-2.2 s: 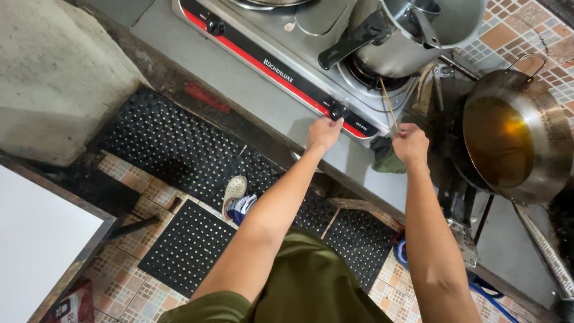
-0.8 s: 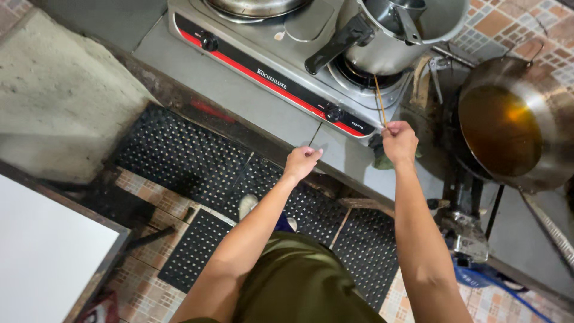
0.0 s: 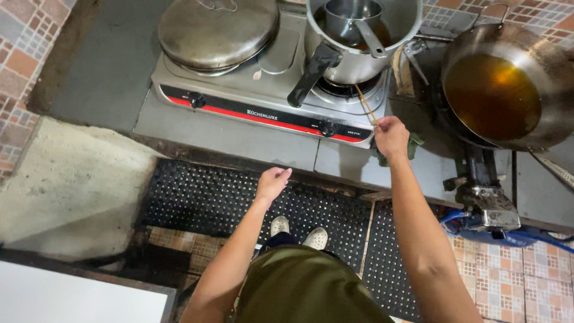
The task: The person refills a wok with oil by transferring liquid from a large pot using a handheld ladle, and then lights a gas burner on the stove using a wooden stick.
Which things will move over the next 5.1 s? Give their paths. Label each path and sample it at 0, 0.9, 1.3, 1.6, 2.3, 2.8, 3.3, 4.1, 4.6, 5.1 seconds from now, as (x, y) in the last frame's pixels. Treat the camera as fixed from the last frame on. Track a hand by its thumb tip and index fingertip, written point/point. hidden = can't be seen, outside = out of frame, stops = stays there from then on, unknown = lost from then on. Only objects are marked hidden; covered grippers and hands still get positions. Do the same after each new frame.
thin wooden stick: (367, 105) (367, 105) (369, 98) (377, 101) (389, 102) (384, 97) (380, 99) (376, 105) (377, 108) (380, 108)
left hand: (290, 170)/(288, 175) (298, 158)/(297, 162) (310, 153)/(308, 159) (321, 151)/(318, 156) (331, 135)/(324, 140) (333, 131)/(326, 140) (334, 129)/(327, 140) (337, 132)/(332, 139) (336, 133)/(322, 139) (335, 126)/(322, 127)
right hand: (377, 127)/(381, 124) (378, 126)/(382, 125) (386, 119)/(389, 118) (401, 119)/(401, 118) (416, 123)/(416, 120) (405, 116)/(406, 113) (401, 119)/(401, 116) (394, 125)/(396, 122) (390, 129)/(395, 129) (394, 125)/(395, 124)

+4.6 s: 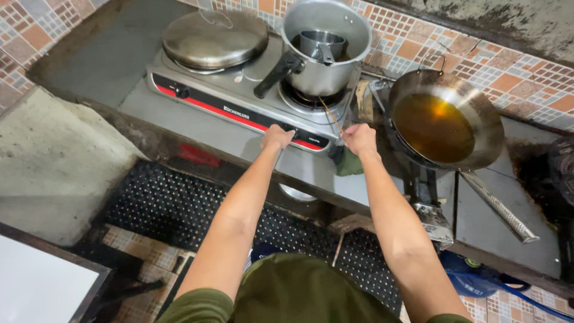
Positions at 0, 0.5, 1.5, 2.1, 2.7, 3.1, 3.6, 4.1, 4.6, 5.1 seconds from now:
thin wooden stick: (332, 115) (334, 114) (340, 114) (345, 116) (342, 108) (344, 106) (345, 106) (345, 106) (347, 106) (353, 110)
right hand: (342, 135)/(347, 136) (345, 130)/(347, 131) (355, 136)/(358, 136) (364, 137)/(366, 135) (358, 125)/(360, 122) (360, 122)/(362, 119) (362, 123)/(365, 120) (362, 123)/(365, 121) (365, 123)/(368, 119) (373, 129)/(376, 125)

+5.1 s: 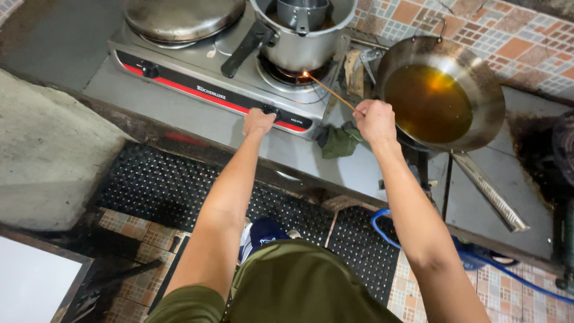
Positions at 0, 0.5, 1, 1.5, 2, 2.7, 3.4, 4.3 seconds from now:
thin wooden stick: (333, 92) (339, 102) (357, 144) (421, 188) (457, 201) (461, 191) (472, 196) outside
left hand: (274, 115)/(262, 114) (271, 118)/(264, 109) (283, 156)/(271, 145) (367, 217)/(361, 215) (439, 249)/(420, 242) (431, 232)/(429, 239) (431, 229)/(431, 238) (440, 244)/(425, 248)
right hand: (355, 114)/(358, 110) (363, 130)/(365, 127) (380, 175)/(384, 172) (442, 227)/(446, 223) (478, 240)/(481, 239) (475, 224)/(479, 223) (485, 224)/(488, 223) outside

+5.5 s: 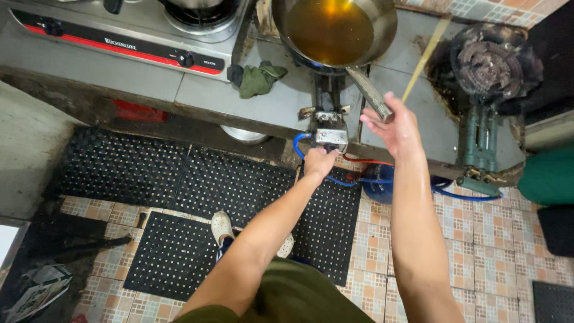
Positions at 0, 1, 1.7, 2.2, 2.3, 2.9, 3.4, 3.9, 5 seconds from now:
thin wooden stick: (424, 58) (418, 57) (408, 49) (380, 111) (360, 105) stops
small black gas valve knob: (330, 148) (330, 147) (331, 148) (331, 149) (330, 147) (331, 147) (333, 147) (327, 148) (317, 144)
left hand: (337, 152)/(329, 160) (336, 151)/(328, 155) (338, 153)/(329, 158) (338, 151)/(328, 161) (337, 151)/(327, 162) (334, 148)/(332, 159) (336, 150)/(333, 161) (324, 147)/(320, 158) (262, 152)/(260, 162)
right hand: (391, 96)/(379, 103) (358, 96)/(363, 106) (374, 102)/(353, 108) (381, 133)/(375, 143) (373, 130)/(375, 134) (361, 183)/(364, 182) (367, 201)/(366, 202) (342, 176)/(345, 174) (312, 147)/(320, 144)

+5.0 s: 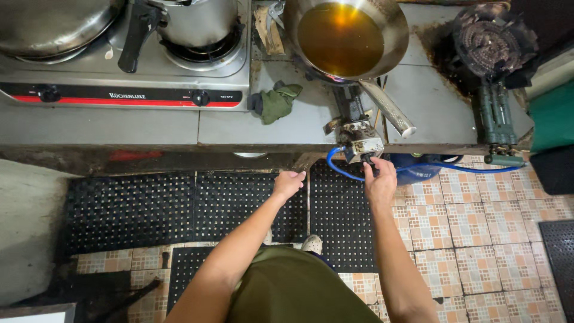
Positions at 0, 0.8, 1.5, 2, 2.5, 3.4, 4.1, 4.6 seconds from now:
left hand: (303, 173)/(301, 182) (291, 172)/(289, 180) (286, 175)/(285, 183) (279, 183)/(278, 190) (271, 185)/(271, 192) stops

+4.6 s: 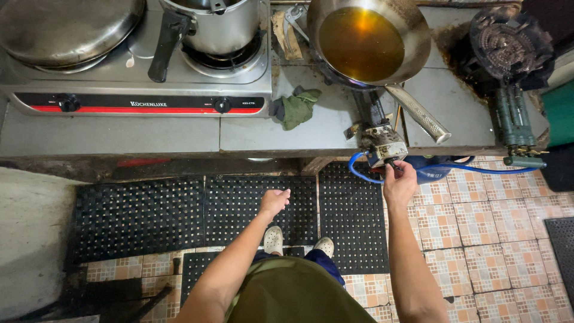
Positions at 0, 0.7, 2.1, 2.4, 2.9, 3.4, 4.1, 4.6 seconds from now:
left hand: (289, 191)/(288, 199) (287, 191)/(286, 200) (296, 173)/(295, 174) (301, 127)/(293, 105) (293, 137)/(287, 116) (333, 221)/(334, 208) (458, 272)/(459, 260) (513, 289)/(511, 278)
right hand: (388, 165)/(396, 163) (389, 167)/(396, 162) (383, 167)/(397, 161) (382, 202)/(399, 194) (372, 241)/(381, 238) (356, 231)/(362, 225) (473, 283)/(472, 276) outside/(540, 300)

